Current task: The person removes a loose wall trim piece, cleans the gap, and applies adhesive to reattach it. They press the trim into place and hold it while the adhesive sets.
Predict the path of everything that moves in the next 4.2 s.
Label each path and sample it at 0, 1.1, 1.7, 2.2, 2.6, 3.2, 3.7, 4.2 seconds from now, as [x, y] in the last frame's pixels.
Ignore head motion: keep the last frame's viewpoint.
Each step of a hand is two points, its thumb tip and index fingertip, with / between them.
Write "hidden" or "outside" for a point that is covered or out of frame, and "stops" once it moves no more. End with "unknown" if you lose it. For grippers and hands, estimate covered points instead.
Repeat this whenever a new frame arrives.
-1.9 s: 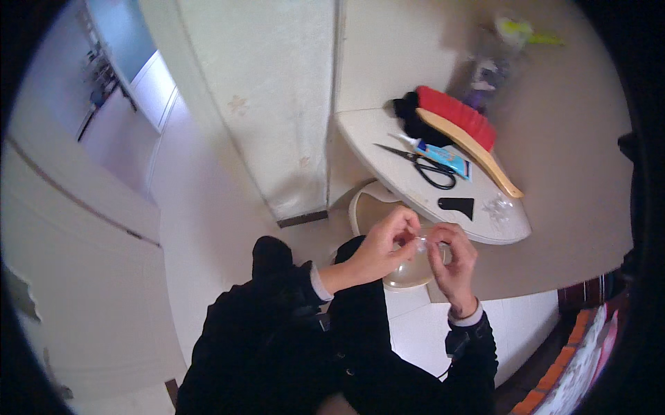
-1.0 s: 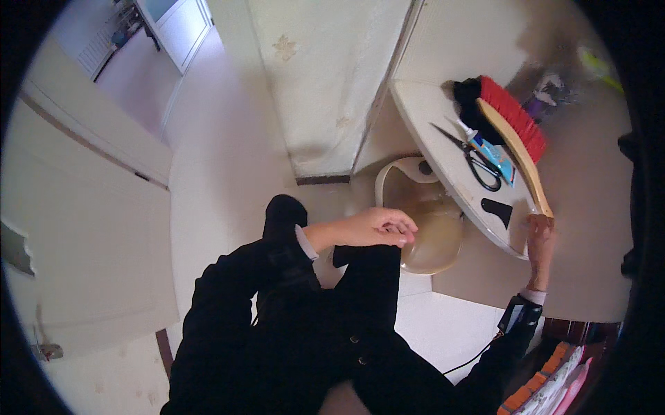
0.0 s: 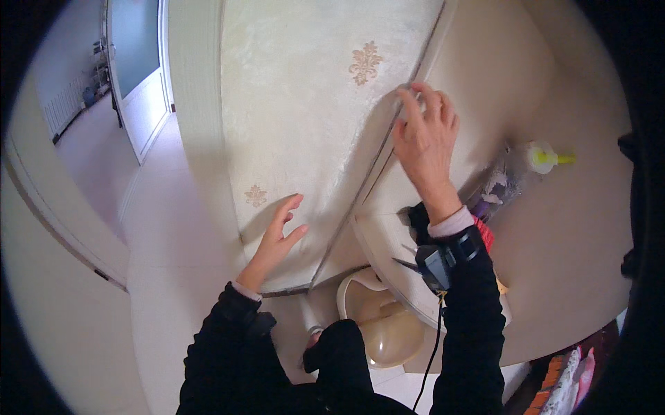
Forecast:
short piece of clear tape: [404, 93] [429, 108] [486, 163] [492, 299] [495, 307] hidden hidden hidden
left hand: [306, 230]/[300, 197] [305, 229]/[298, 199] [287, 231]/[283, 208] [284, 260]/[287, 247] [261, 279]/[264, 269] [237, 303]/[239, 300] [233, 311]/[238, 307] [235, 308]/[241, 304]
right hand: [407, 123]/[404, 92] [449, 112]/[449, 117] [503, 163]/[501, 162] [491, 308]/[490, 306] [497, 305]/[497, 299] [288, 302]/[287, 297] [259, 291]/[259, 285] [264, 302]/[265, 304]

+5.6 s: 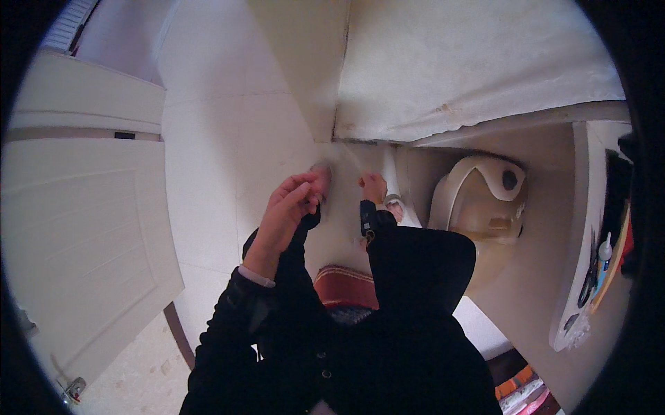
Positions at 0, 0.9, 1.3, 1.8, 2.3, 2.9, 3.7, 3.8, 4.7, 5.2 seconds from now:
long strip of clear tape: [351, 161] [367, 142] [362, 152] [372, 135] [371, 151] [372, 144] [365, 139] [365, 139] [372, 144] [356, 157]
right hand: [362, 176]/[360, 179] [383, 148]/[384, 155] [371, 168]/[376, 171] [393, 150]/[397, 151] [395, 143]/[396, 148] [394, 158]/[393, 162] [405, 156]/[408, 149] [406, 155]/[408, 148] [376, 179]/[376, 173] [349, 187]/[352, 178]

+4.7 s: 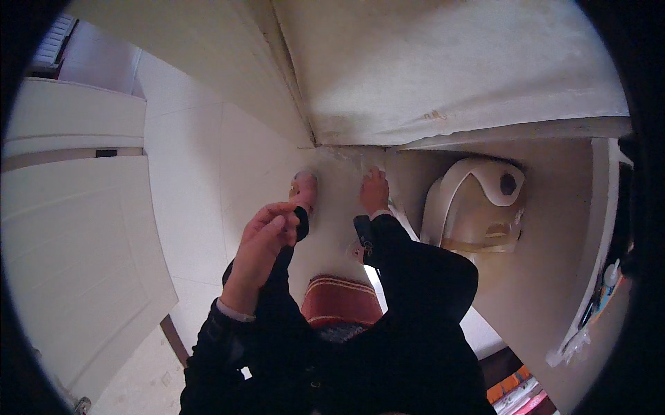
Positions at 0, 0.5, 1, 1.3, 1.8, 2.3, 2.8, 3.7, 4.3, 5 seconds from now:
long strip of clear tape: [348, 159] [331, 175] [327, 228] [348, 206] [350, 148] [342, 149] [334, 151] [336, 152] [332, 202] outside
left hand: [281, 215]/[294, 204] [277, 210]/[288, 197] [276, 204]/[288, 193] [274, 212]/[286, 201] [278, 218]/[288, 206] [278, 221]/[289, 206] [274, 224]/[286, 210] [272, 223]/[284, 209] [295, 210]/[302, 193] [421, 335]/[439, 288]
right hand: [365, 186]/[364, 179] [336, 195]/[338, 186] [327, 229]/[328, 224] [353, 204]/[358, 208] [364, 151]/[367, 147] [361, 191]/[369, 190] [346, 142]/[350, 147] [355, 156]/[358, 158] [336, 184]/[340, 184] [444, 329]/[455, 328]

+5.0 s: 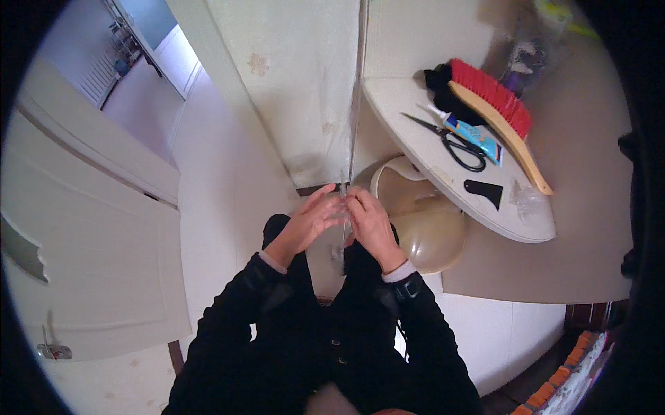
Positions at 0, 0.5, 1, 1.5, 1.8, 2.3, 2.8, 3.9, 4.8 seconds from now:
long strip of clear tape: [343, 213] [421, 191] [337, 111] [355, 122] [406, 127] [405, 165] [395, 163] [375, 196] [532, 206]
left hand: [328, 204]/[337, 187] [411, 214]/[422, 177] [334, 113]/[343, 97] [340, 103]/[347, 96] [383, 131]/[390, 113] [386, 168]/[382, 145] [372, 176]/[382, 144] [374, 196]/[379, 179] [370, 182]/[387, 163]
right hand: [353, 214]/[350, 199] [434, 199]/[438, 183] [345, 142]/[340, 119] [352, 150]/[349, 119] [412, 129]/[404, 123] [411, 156]/[407, 151] [409, 177]/[398, 160] [393, 212]/[394, 198] [532, 208]/[533, 195]

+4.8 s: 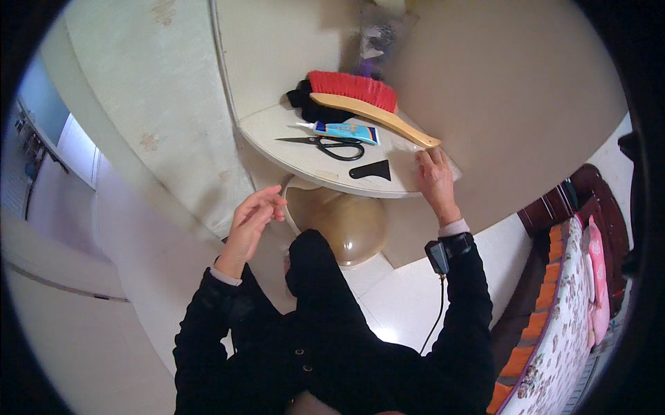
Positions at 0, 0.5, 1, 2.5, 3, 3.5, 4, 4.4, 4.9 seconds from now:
left hand: [268, 208]/[277, 186] [254, 205]/[264, 193] [227, 186]/[234, 174] [201, 116]/[196, 99] [195, 280]/[196, 276] [264, 354]/[269, 353] [229, 343]/[236, 347] [154, 259]/[165, 255] [178, 142]/[180, 122]
right hand: [427, 163]/[423, 153] [429, 151]/[429, 149] [346, 140]/[342, 126] [220, 101]/[227, 76] [325, 261]/[322, 257] [365, 332]/[364, 334] [337, 320]/[332, 324] [294, 225]/[291, 224] [216, 110]/[228, 89]

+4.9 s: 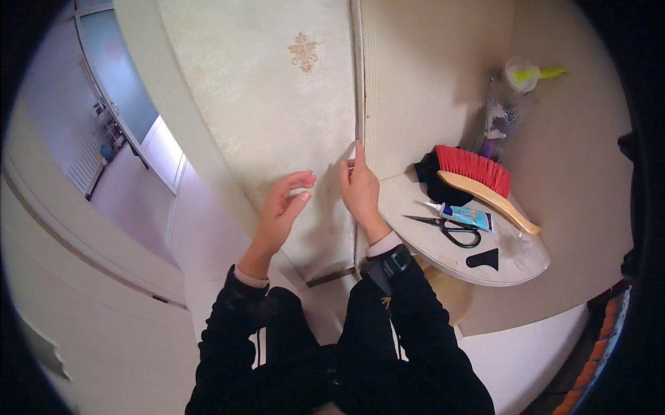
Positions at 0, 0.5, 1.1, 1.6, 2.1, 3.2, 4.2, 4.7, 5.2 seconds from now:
cream wallpaper sheet with gold motifs: [306, 140] [305, 132] [300, 123] [310, 120] [314, 120] [301, 122] [313, 114] stops
small scrap of clear tape: hidden hidden hidden [356, 25] [354, 16] [488, 71] hidden hidden hidden
left hand: [306, 195]/[310, 174] [348, 156]/[339, 142] [333, 139]/[331, 143] [343, 143]/[337, 142] [354, 143]/[349, 116] [339, 136]/[335, 112] [348, 120]/[344, 100] [350, 124]/[348, 103] [356, 124]/[354, 105]
right hand: [343, 164]/[358, 144] [344, 163]/[348, 160] [351, 148]/[350, 139] [367, 49]/[366, 29] [371, 35]/[362, 26] [502, 67]/[501, 61] [525, 208]/[527, 208] outside outside

